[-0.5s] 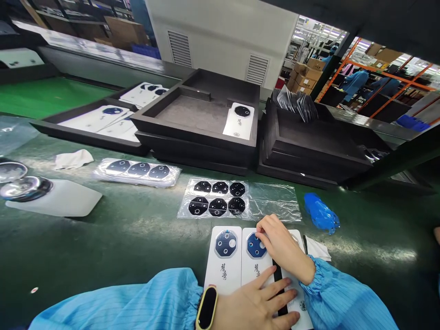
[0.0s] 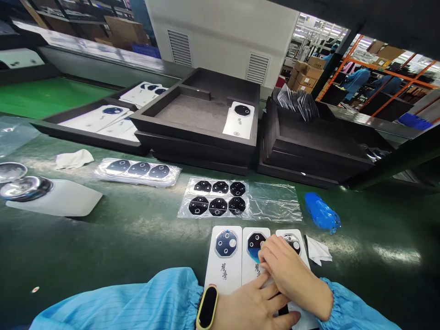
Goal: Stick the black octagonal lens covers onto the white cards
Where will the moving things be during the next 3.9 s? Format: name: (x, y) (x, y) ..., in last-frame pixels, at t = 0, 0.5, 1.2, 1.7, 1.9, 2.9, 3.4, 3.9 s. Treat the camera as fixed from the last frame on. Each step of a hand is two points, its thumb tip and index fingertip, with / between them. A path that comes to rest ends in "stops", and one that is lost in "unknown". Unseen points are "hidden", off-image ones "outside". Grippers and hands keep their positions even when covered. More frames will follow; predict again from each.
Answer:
blue protective film: (255, 253) (273, 274) (319, 211) hidden hidden hidden hidden hidden
blue protective film: (225, 243) (225, 243) (225, 243) (224, 246) (224, 244) (225, 244) (224, 246) (243, 282)
left hand: (290, 324)/(298, 312) (288, 325)/(296, 313) (286, 327)/(295, 311) (285, 329)/(292, 317) outside/(294, 316) (281, 326)/(288, 315) (280, 328)/(289, 321) unknown
right hand: (263, 254)/(263, 268) (287, 274)/(288, 291) (322, 203)/(316, 205) (223, 231)/(222, 238) (228, 227)/(227, 236) (232, 229)/(228, 237) (232, 238)/(227, 248) (256, 263)/(257, 279)

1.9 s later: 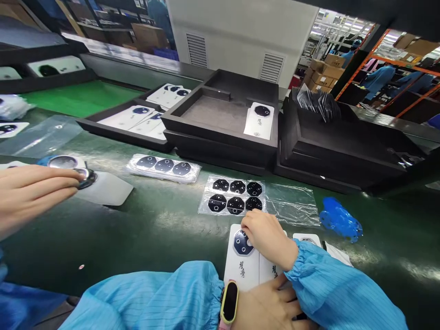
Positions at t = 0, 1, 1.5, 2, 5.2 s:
blue protective film: (242, 242) (242, 242) (241, 244) (264, 281) hidden
white wiping cloth: (338, 254) (338, 254) (338, 254) (338, 254) (267, 215)
right hand: (247, 226)/(245, 235) (250, 228)/(246, 235) (251, 237)/(245, 246) (278, 264)/(280, 280) (257, 207)/(254, 217)

